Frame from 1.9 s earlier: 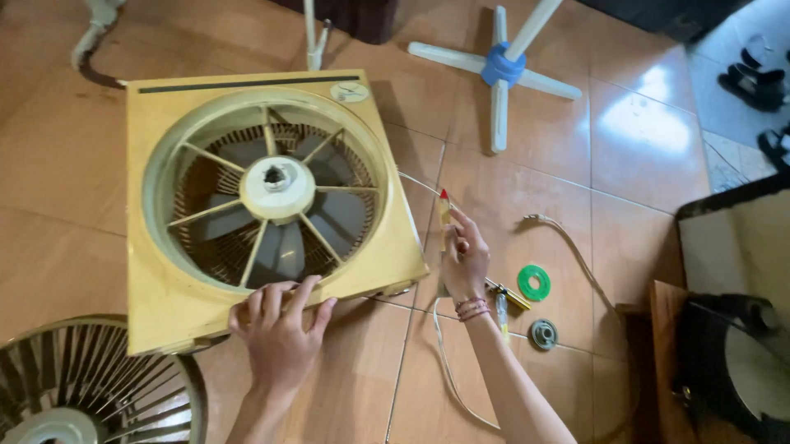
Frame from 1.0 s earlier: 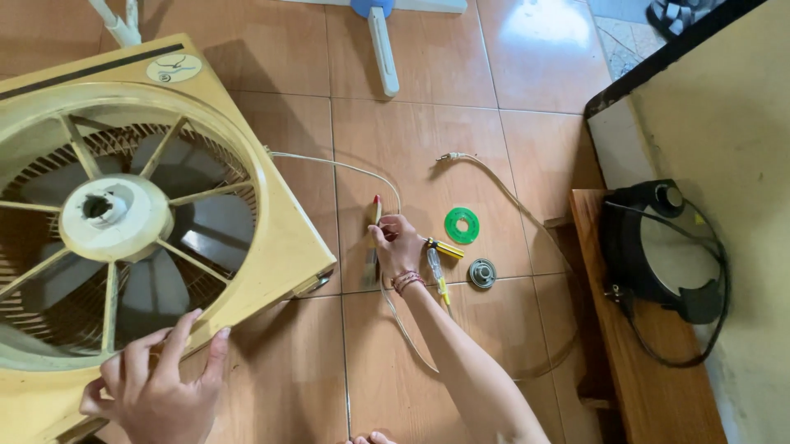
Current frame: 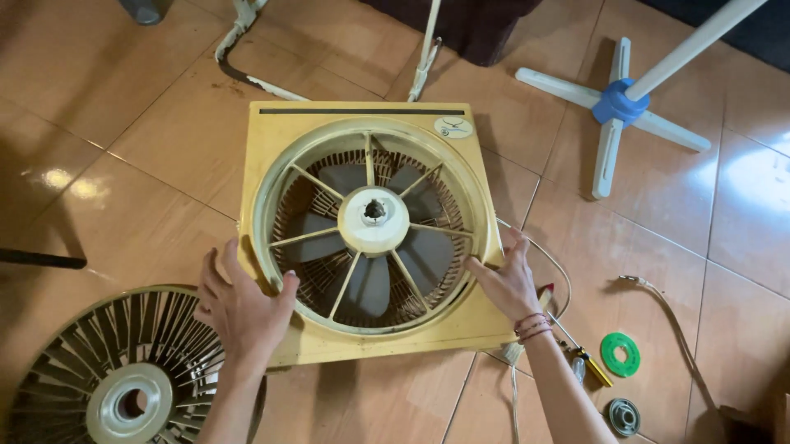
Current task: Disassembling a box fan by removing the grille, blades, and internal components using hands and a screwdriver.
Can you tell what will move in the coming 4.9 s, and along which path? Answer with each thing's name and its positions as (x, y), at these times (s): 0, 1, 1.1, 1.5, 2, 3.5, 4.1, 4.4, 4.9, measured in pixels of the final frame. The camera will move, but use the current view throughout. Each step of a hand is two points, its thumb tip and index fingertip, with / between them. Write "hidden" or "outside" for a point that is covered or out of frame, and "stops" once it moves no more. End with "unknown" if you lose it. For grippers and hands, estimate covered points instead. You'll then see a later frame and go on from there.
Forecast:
yellow box fan: (373, 231) (370, 230) (369, 230) (371, 231) (372, 217) (372, 186) (366, 184) stops
left hand: (289, 276)/(235, 238) (277, 275)/(232, 253) (276, 277)/(236, 253) (274, 298)/(231, 266) (261, 317)/(209, 274) (278, 288)/(212, 246) (271, 291)/(207, 251) (268, 288)/(210, 252) (271, 294)/(211, 256)
right hand: (463, 264)/(505, 229) (462, 265)/(471, 253) (466, 268)/(474, 257) (472, 279)/(489, 246) (489, 288)/(514, 238) (476, 259)/(507, 220) (475, 255)/(527, 218) (404, 221)/(452, 184) (408, 181)/(413, 163)

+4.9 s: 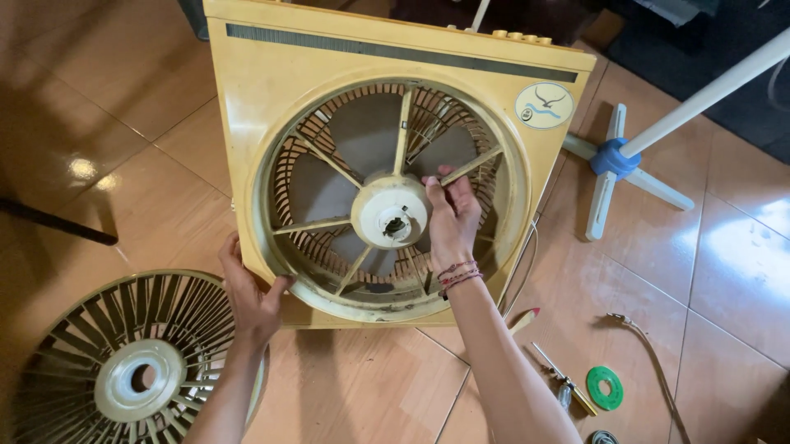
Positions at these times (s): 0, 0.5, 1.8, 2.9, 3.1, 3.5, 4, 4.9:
left hand: (293, 276)/(246, 233) (373, 250)/(355, 207) (406, 251)/(365, 192) (356, 225)/(350, 221) (332, 222)/(337, 218) (321, 216)/(338, 212) (332, 244)/(334, 219) (372, 271)/(385, 244)
right hand: (431, 183)/(436, 169) (432, 188)/(438, 176) (439, 194)/(448, 180) (433, 191)/(443, 177) stops

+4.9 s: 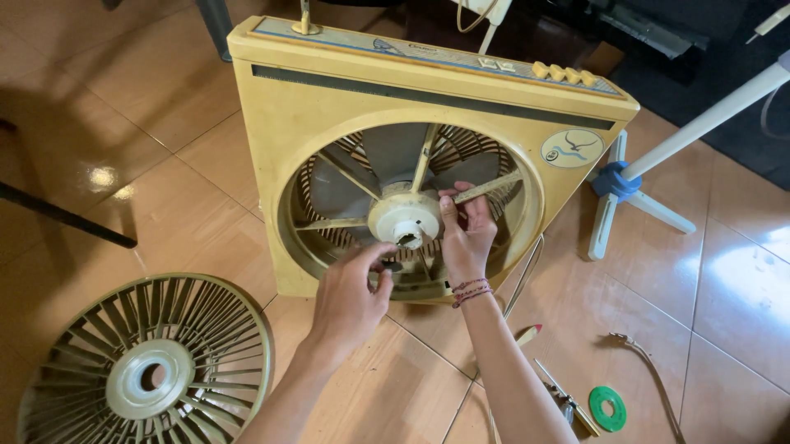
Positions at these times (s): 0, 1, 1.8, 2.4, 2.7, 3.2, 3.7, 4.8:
left hand: (385, 272)/(398, 247) (401, 284)/(397, 264) (398, 275)/(378, 216) (392, 288)/(397, 225) (380, 291)/(389, 221) (396, 293)/(383, 221) (395, 294)/(379, 221) (357, 290)/(369, 218)
right hand: (443, 198)/(452, 186) (441, 199)/(451, 187) (443, 207)/(453, 189) (443, 206)/(452, 188) (443, 205)/(453, 188) (442, 206)/(449, 190) (439, 205)/(446, 191) (426, 222)/(438, 214)

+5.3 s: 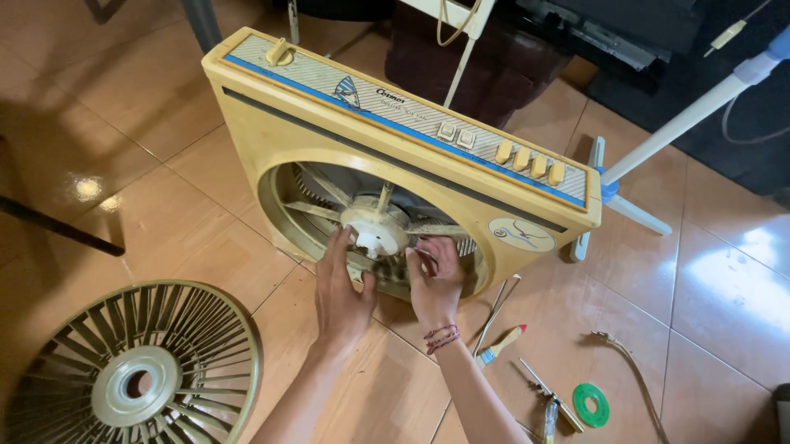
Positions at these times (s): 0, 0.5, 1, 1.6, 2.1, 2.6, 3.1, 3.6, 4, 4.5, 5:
yellow box fan: (383, 187) (398, 182) (398, 189) (407, 201) (355, 183) (274, 181) (210, 189) (227, 182) (309, 182) (358, 179) (355, 175)
left hand: (365, 277)/(349, 226) (425, 271)/(420, 238) (560, 288)/(525, 204) (583, 311)/(499, 218) (454, 288)/(359, 172) (293, 311)/(218, 166) (244, 308)/(83, 220) (252, 292)/(113, 231) (287, 302)/(204, 193) (268, 253)/(236, 149) (250, 233)/(219, 153)
right hand: (406, 254)/(421, 240) (446, 264)/(445, 256) (570, 228)/(644, 196) (512, 247)/(608, 216) (379, 261)/(437, 242) (241, 311)/(266, 254) (234, 337)/(192, 261) (256, 297)/(227, 220) (284, 303)/(272, 227) (238, 254)/(257, 178) (257, 219)/(244, 152)

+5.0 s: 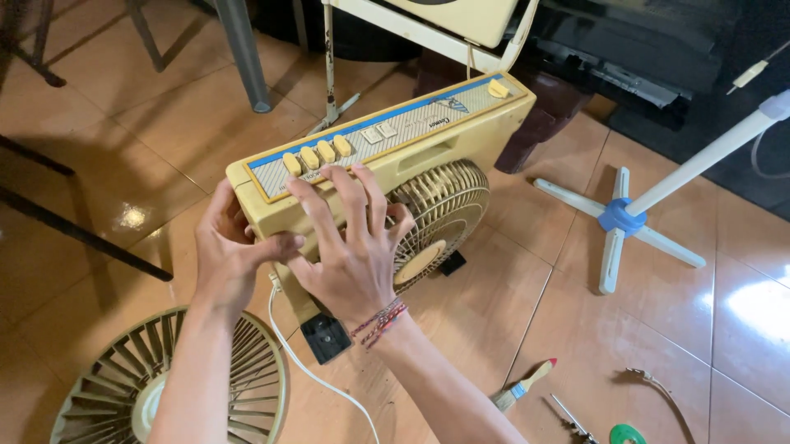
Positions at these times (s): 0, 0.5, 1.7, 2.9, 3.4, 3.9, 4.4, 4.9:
left hand: (294, 247)/(270, 179) (288, 215)/(240, 139) (338, 203)/(374, 132) (367, 201)/(372, 140) (369, 204)/(374, 142) (367, 201)/(371, 142) (366, 208)/(371, 146) (367, 215)/(377, 151)
right hand: (300, 235)/(293, 177) (293, 210)/(281, 153) (400, 174)/(415, 121) (401, 174)/(430, 119) (400, 177)/(429, 119) (402, 179)/(429, 122) (402, 183)/(429, 128) (401, 182)/(424, 130)

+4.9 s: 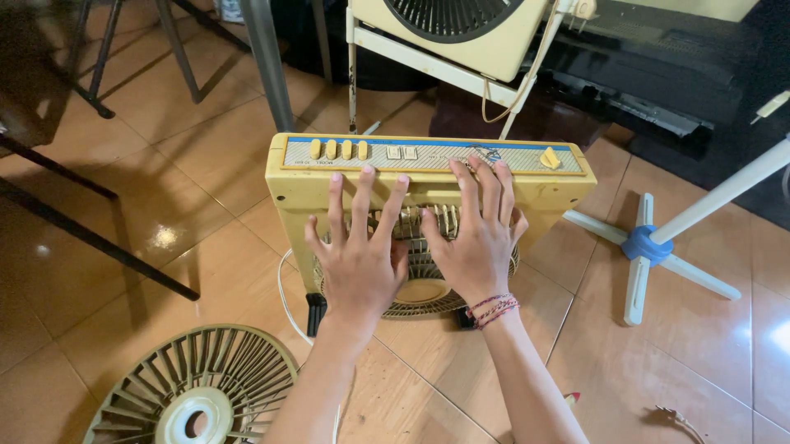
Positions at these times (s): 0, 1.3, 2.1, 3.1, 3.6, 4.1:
left hand: (393, 242)/(406, 182) (392, 241)/(403, 183) (393, 243)/(403, 184) (383, 241)/(399, 187) (385, 236)/(395, 181) (394, 270)/(369, 226)
right hand: (427, 211)/(450, 163) (426, 213)/(453, 164) (433, 212)/(464, 163) (420, 215)/(455, 167) (420, 213)/(451, 162) (465, 257)/(521, 220)

